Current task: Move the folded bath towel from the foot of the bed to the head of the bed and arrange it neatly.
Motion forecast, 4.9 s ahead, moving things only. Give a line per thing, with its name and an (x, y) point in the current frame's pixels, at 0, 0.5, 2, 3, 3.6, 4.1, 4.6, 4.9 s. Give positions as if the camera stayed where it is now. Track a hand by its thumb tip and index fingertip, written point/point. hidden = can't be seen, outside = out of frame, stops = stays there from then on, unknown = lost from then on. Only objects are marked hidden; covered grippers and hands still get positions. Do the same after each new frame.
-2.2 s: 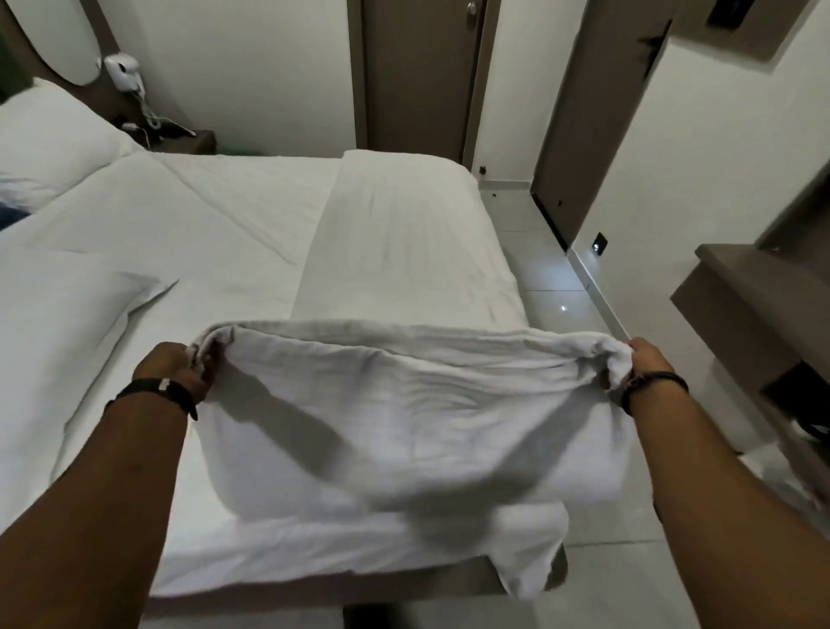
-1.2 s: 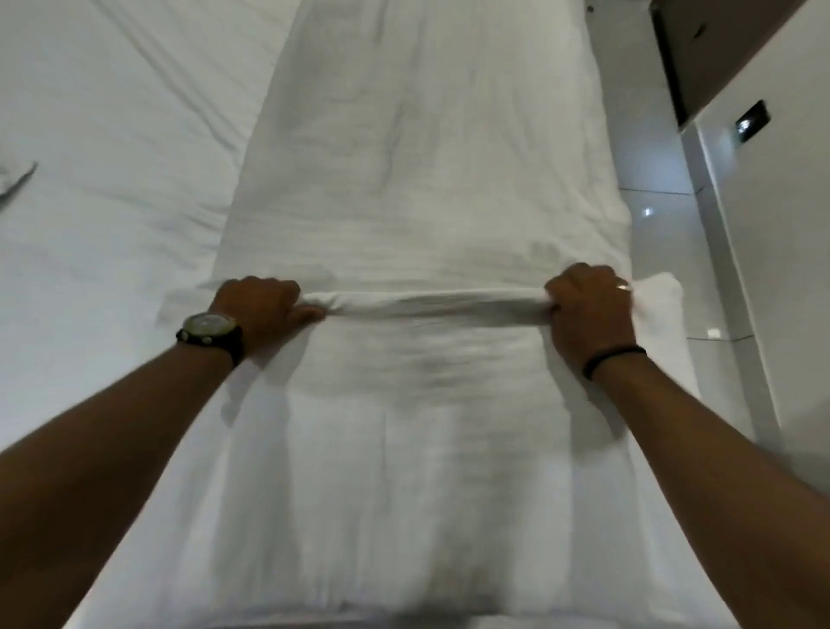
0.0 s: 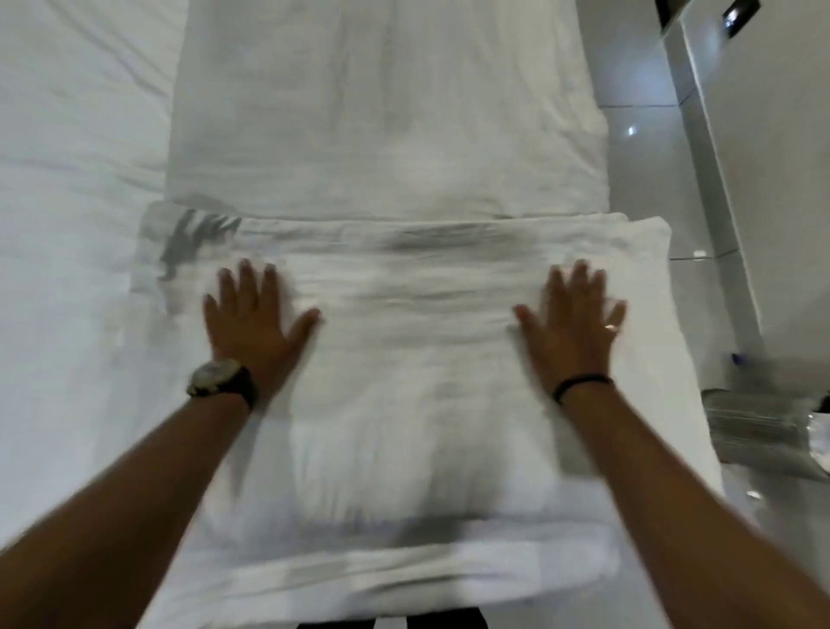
large white bath towel: (409, 292) (396, 320) outside (381, 258) (418, 267) (404, 268) (397, 289) (413, 297)
left hand: (314, 313)/(269, 272) (243, 554)/(217, 454) outside (298, 246)/(296, 198) (372, 189)/(353, 180) (465, 277)/(433, 228) (543, 485)/(526, 380) (498, 491)/(521, 395)
right hand: (520, 303)/(555, 275) (520, 526)/(562, 453) outside (448, 233)/(470, 190) (507, 200)/(531, 169) (543, 265)/(566, 220) (668, 430)/(657, 445) (683, 406)/(651, 428)

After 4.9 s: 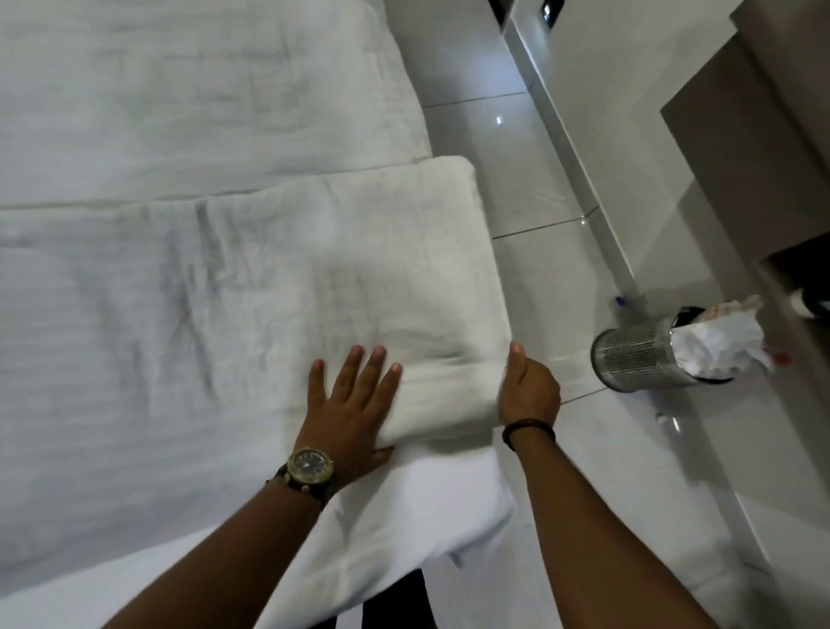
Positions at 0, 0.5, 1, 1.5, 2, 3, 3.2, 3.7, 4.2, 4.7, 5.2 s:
large white bath towel: (259, 298) (256, 297) (235, 283) (220, 278) (198, 283) (187, 608) outside outside (86, 272) (206, 240) (221, 242)
left hand: (385, 463)/(387, 368) (310, 432)/(275, 369) (135, 429)/(91, 383) (151, 309)/(138, 265) (169, 482)/(157, 391) outside outside outside outside (134, 253)/(91, 204) (44, 302)/outside
right hand: (523, 341)/(510, 369) (443, 351)/(481, 316) (259, 375)/(297, 333) (195, 254)/(212, 212) (275, 456)/(303, 372) outside outside outside (291, 150)/(260, 132) (240, 204)/(264, 175) (333, 223)/(368, 181)

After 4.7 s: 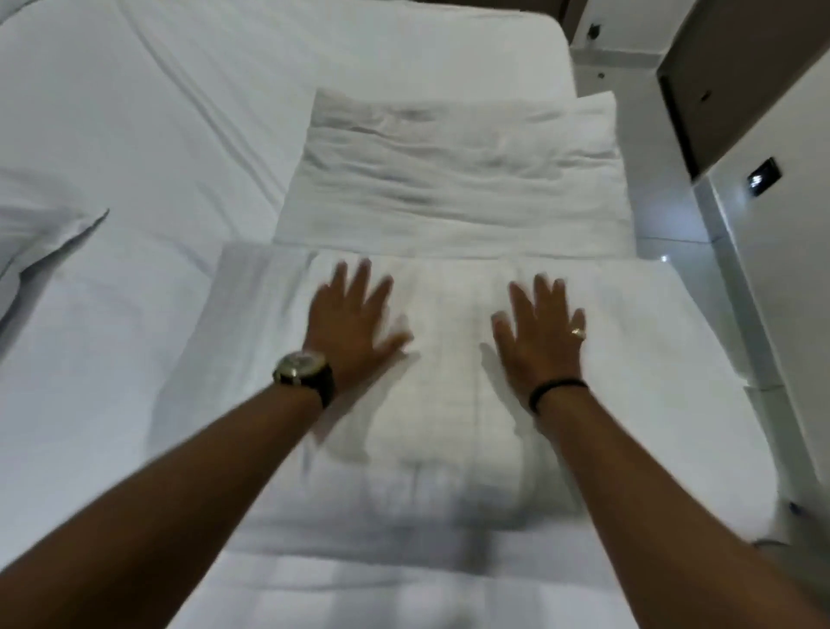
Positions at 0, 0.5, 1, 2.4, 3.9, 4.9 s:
large white bath towel: (454, 337) (456, 338) (472, 338) (444, 345) outside (473, 389)
left hand: (404, 333)/(382, 283) (320, 345)/(281, 295) (503, 293)/(456, 271) (302, 460)/(329, 445) outside (473, 301)/(434, 264)
right hand: (498, 319)/(514, 296) (556, 352)/(591, 320) (570, 276)/(604, 285) (552, 508)/(541, 483) outside (537, 281)/(566, 285)

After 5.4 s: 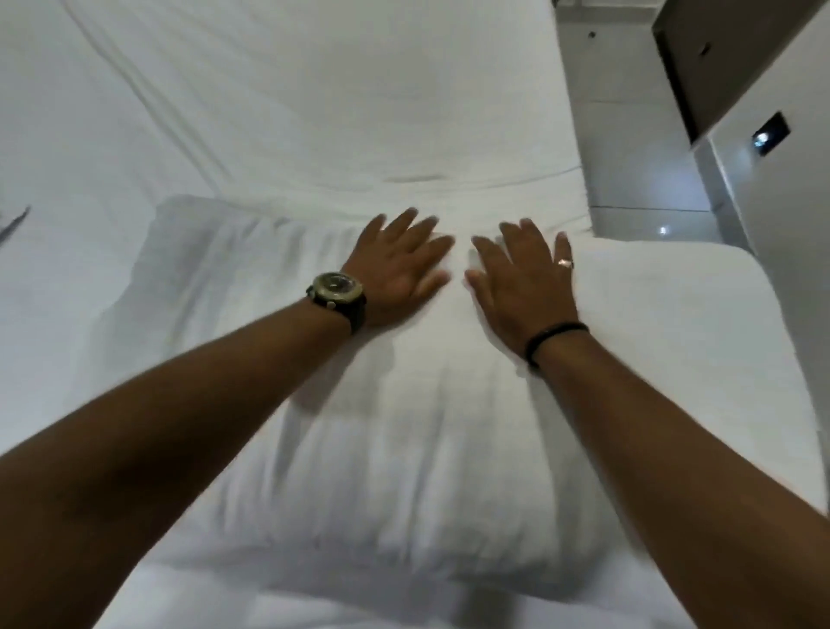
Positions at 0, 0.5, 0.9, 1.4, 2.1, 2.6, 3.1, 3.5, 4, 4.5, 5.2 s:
large white bath towel: (441, 383) (421, 387) (411, 389) (429, 407) (298, 403) (309, 385) (338, 392) (352, 417) (391, 411) (325, 410) (345, 400)
left hand: (438, 273)/(432, 238) (470, 318)/(460, 263) (362, 450)/(356, 382) (250, 478)/(227, 394) (92, 401)/(94, 454) (139, 493)/(102, 532) (342, 482)/(336, 482) (171, 468)/(184, 427) (236, 546)/(279, 538) (101, 615)/(136, 607) outside
right hand: (477, 274)/(487, 241) (622, 324)/(630, 291) (485, 507)/(505, 457) (400, 487)/(429, 428) (260, 233)/(298, 206) (368, 250)/(405, 230) (378, 288)/(425, 265) (425, 279)/(435, 252) (560, 429)/(530, 444) (511, 608)/outside outside

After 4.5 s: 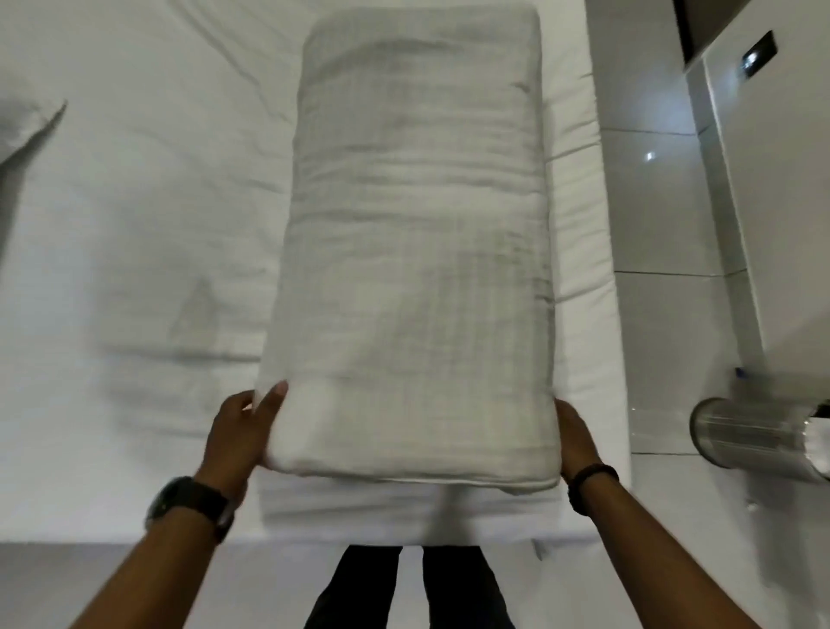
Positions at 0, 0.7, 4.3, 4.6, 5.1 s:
left hand: (287, 372)/(285, 391) (399, 480)/(429, 422) unknown
right hand: (546, 385)/(527, 405) (584, 465)/(553, 399) unknown

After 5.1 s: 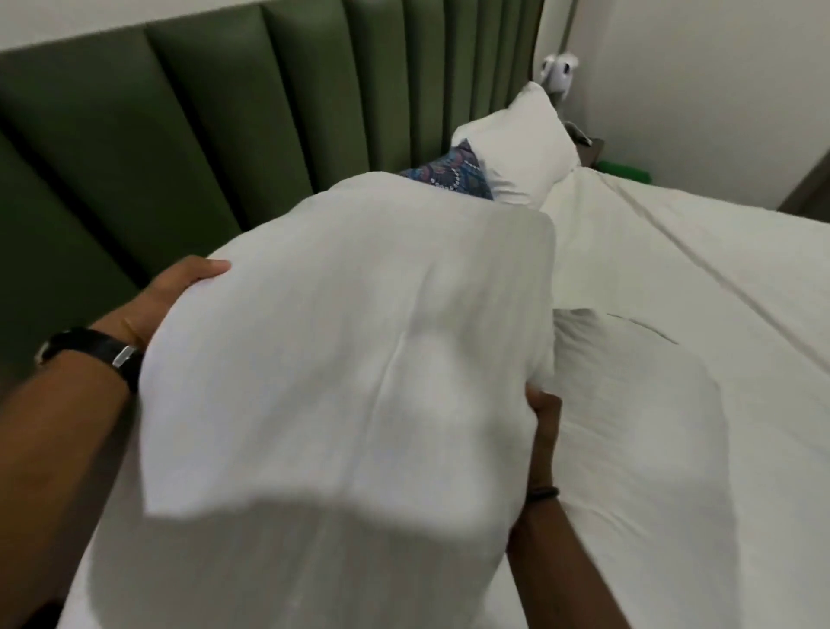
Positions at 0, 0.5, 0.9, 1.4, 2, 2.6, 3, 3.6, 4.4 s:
white pillow: (635, 454) (635, 454) (635, 454) (635, 454) (635, 454) (580, 501) (574, 486) (392, 323) (363, 356)

